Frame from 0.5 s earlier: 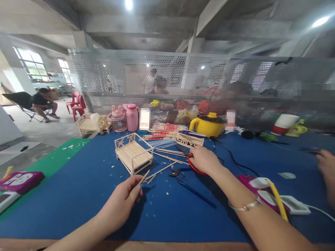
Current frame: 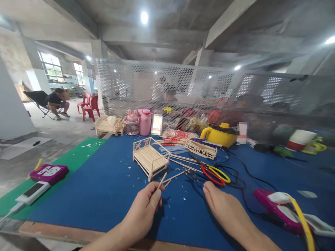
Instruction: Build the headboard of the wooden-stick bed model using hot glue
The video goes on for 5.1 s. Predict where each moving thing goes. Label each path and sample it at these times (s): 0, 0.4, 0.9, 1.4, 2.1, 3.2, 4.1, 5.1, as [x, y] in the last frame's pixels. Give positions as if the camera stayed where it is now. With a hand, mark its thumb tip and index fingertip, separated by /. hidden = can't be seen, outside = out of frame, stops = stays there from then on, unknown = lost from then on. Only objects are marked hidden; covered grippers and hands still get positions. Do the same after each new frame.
short wooden stick: [162, 181] [186, 176] [192, 184] [173, 171] [169, 181] [158, 162] [158, 159] [155, 155]
blue-handled cutting pliers: [197, 183] [209, 167] [201, 170] [190, 186] [187, 187] [180, 178] stops
left hand: [160, 186]/[163, 191] [185, 179]/[190, 188] [192, 187]/[194, 197] [176, 175]/[177, 183] [168, 185]/[170, 190] [153, 171]/[148, 156] [150, 169]/[146, 159] [148, 163]/[144, 155]
right hand: [205, 187]/[205, 194] [210, 179]/[211, 194] [204, 206]/[187, 170] [216, 210]/[192, 182] [193, 196]/[190, 178] [163, 150]/[163, 157] [166, 149]/[163, 148] [169, 182]/[166, 185]

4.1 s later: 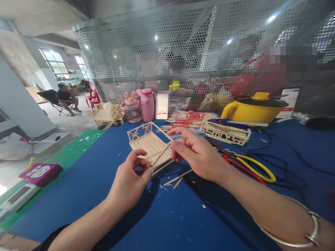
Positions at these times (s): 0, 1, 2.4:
short wooden stick: [161, 154] [158, 148] [145, 136]
wooden-stick bed model: [151, 146] [158, 150] [153, 145]
long thin wooden stick: [179, 176] [184, 174] [184, 164]
left hand: [152, 167]/[146, 155] [148, 161]/[142, 148] [142, 153]/[133, 144]
right hand: [173, 140]/[168, 137] [181, 185]/[178, 188] [186, 164]/[187, 167]

